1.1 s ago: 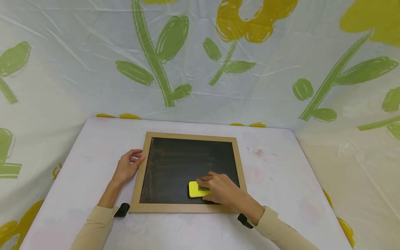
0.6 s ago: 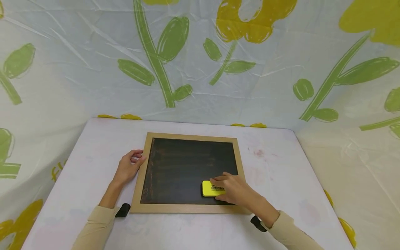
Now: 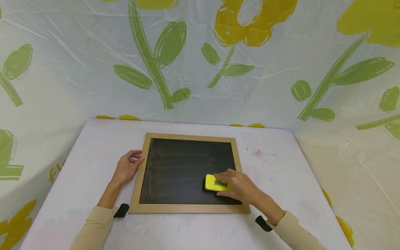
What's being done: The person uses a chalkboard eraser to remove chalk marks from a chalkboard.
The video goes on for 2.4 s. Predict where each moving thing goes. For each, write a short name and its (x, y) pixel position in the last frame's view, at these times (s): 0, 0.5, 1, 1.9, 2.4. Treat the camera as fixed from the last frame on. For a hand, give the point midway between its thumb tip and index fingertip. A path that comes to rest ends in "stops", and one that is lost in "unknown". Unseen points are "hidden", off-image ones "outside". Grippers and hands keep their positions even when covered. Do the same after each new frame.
yellow chalkboard eraser: (218, 183) (226, 175) (235, 167) (250, 157) (263, 155)
right hand: (222, 186) (231, 177) (242, 169) (258, 158) (269, 155)

